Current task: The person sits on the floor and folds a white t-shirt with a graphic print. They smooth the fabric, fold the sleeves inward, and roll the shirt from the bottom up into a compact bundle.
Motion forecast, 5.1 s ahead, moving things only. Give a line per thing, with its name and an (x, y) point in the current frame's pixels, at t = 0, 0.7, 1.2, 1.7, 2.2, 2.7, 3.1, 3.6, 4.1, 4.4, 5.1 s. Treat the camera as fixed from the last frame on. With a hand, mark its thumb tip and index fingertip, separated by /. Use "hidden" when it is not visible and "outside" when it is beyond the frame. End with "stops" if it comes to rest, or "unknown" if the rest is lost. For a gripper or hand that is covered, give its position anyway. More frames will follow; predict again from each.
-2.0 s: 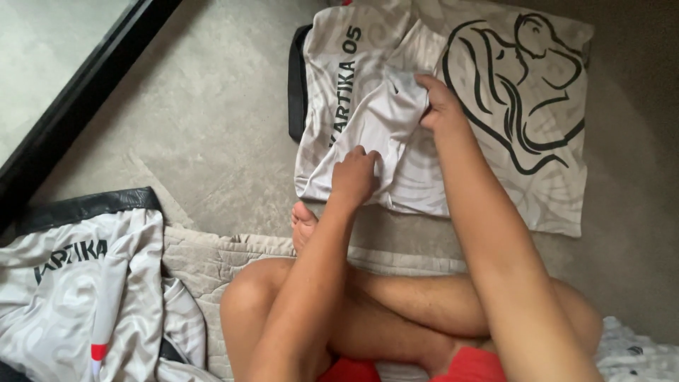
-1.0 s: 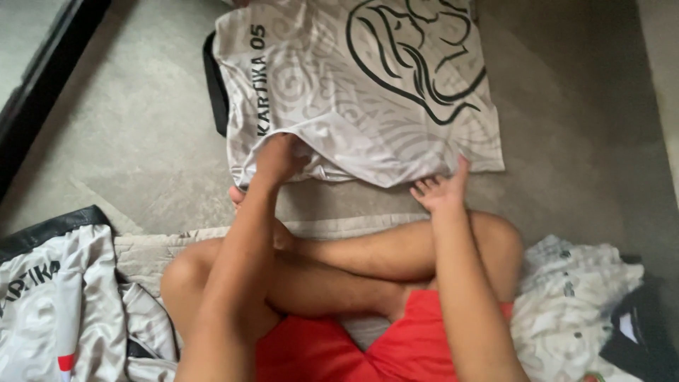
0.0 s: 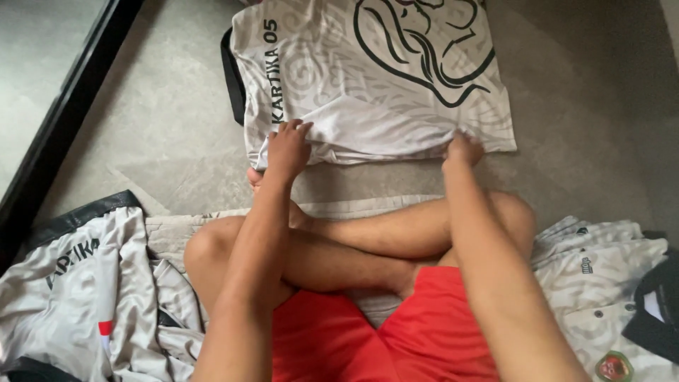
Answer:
white t-shirt with black graphic print: (369, 64) (383, 69) (387, 70) (379, 71) (371, 67) (371, 66) (370, 68) (371, 64) (368, 62) (367, 65) (368, 69)
left hand: (307, 145)/(311, 124) (327, 160)/(320, 150) (341, 153)/(332, 149) (314, 149)/(308, 142) (285, 153)/(284, 149) (279, 153)/(277, 151) (302, 158)/(298, 140) (322, 160)/(315, 140) (325, 169)/(317, 146) (322, 163)/(318, 148) (353, 120)/(342, 110)
right hand: (455, 127)/(462, 134) (517, 137)/(513, 141) (494, 128)/(498, 115) (445, 156)/(453, 148) (445, 158)/(450, 146) (439, 164)/(441, 152) (439, 164)/(439, 154) (431, 160)/(433, 152) (428, 158)/(430, 154) (426, 156)/(426, 152) (415, 122)/(419, 105)

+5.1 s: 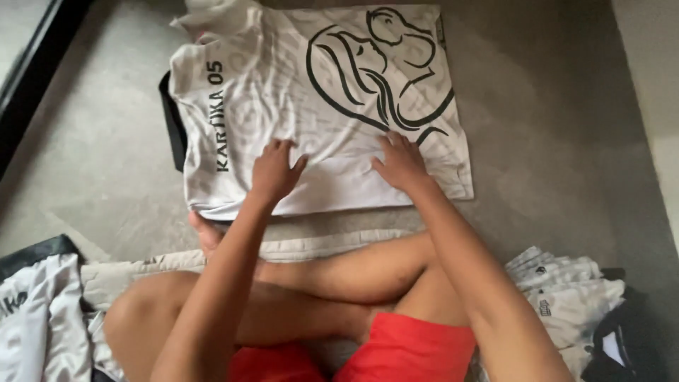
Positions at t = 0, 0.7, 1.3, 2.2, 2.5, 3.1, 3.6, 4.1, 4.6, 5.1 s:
white t-shirt with black graphic print: (321, 104) (321, 93) (315, 79) (323, 84) (323, 100) (320, 119) (298, 121) (276, 116) (275, 112) (310, 121)
left hand: (306, 158)/(295, 147) (332, 94)/(316, 70) (330, 90)/(313, 67) (333, 99)/(315, 73) (334, 110)/(317, 78) (217, 192)/(200, 189) (180, 172)/(170, 178) (191, 179)/(185, 176) (184, 180)/(174, 179) (215, 181)/(209, 178)
right hand: (372, 159)/(378, 139) (425, 62)/(428, 42) (405, 35)/(410, 7) (344, 103)/(348, 66) (335, 190)/(335, 163) (322, 225)/(320, 198) (266, 173)/(265, 145) (192, 146)/(186, 131) (198, 122)/(190, 96) (398, 180)/(410, 163)

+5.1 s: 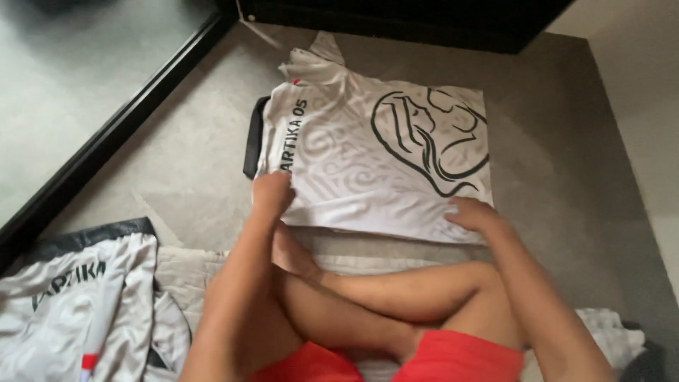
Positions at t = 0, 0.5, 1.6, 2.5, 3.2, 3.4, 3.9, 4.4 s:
left hand: (290, 189)/(284, 186) (363, 236)/(364, 228) (361, 238)/(361, 231) (391, 257)/(387, 246) (381, 248)/(378, 241) (356, 224)/(357, 213) (351, 230)/(352, 220) (364, 237)/(359, 221)
right hand: (441, 216)/(449, 204) (459, 231)/(460, 214) (447, 241)/(449, 232) (509, 276)/(503, 269) (429, 230)/(432, 219) (411, 249)/(413, 233) (414, 247)/(416, 236) (448, 238)/(444, 223)

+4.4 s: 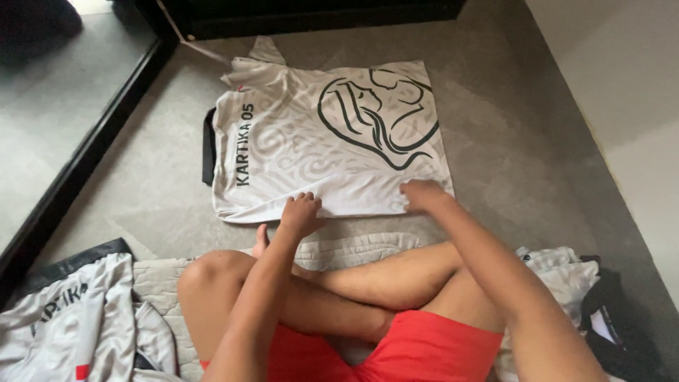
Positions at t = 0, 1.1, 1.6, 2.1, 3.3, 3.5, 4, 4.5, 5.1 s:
left hand: (323, 220)/(318, 207) (320, 217)/(318, 211) (323, 218)/(318, 211) (315, 215)/(318, 210) (308, 213)/(310, 208) (303, 210)/(305, 205) (291, 208)/(291, 202) (273, 209)/(273, 204) (273, 211)/(271, 209)
right hand: (406, 208)/(402, 194) (430, 180)/(437, 182) (375, 209)/(373, 197) (377, 207)/(372, 198) (403, 205)/(406, 198) (402, 203)/(404, 194) (397, 201)/(403, 193) (404, 198)/(408, 191) (403, 207)/(404, 199)

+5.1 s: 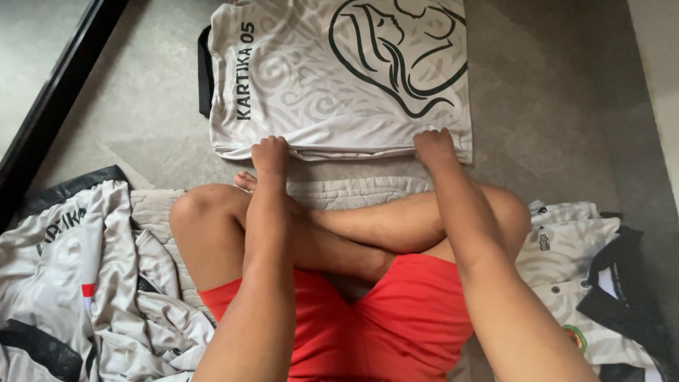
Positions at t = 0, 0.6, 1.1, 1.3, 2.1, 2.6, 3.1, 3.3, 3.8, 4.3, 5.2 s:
left hand: (280, 151)/(278, 149) (283, 154)/(281, 154) (285, 152)/(283, 147) (284, 151)/(283, 148) (287, 152)/(286, 153) (292, 151)/(291, 147) (293, 153)/(291, 149) (293, 151)/(291, 149) (286, 140)/(284, 143) (296, 106)/(288, 105) (261, 101)/(243, 99)
right hand: (420, 155)/(421, 146) (424, 158)/(428, 152) (423, 160)/(427, 154) (423, 161)/(426, 154) (423, 162)/(424, 155) (423, 163)/(423, 155) (431, 158)/(427, 155) (432, 152)/(426, 150) (423, 145)/(430, 141) (432, 106)/(435, 108) (472, 103)/(487, 104)

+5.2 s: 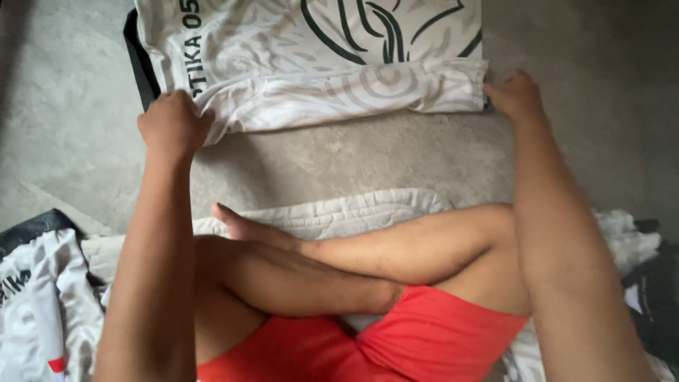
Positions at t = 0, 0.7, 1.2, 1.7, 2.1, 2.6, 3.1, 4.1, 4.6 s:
white t-shirt with black graphic print: (316, 45) (315, 56) (317, 51) (323, 52) (327, 94) (332, 89) (332, 87) (328, 92) (334, 89)
left hand: (212, 112)/(188, 110) (210, 141)/(185, 134) (256, 130)/(254, 118) (265, 131)/(263, 131) (287, 178)/(277, 167) (285, 152)/(284, 141) (278, 143)/(278, 135) (287, 153)/(284, 145) (314, 168)/(308, 160)
right hand: (484, 88)/(502, 87) (484, 108)/(487, 109) (395, 123)/(390, 98) (384, 132)/(384, 119) (403, 156)/(402, 144) (411, 129)/(403, 121) (409, 122)/(409, 120) (414, 147)/(415, 129) (494, 123)/(498, 113)

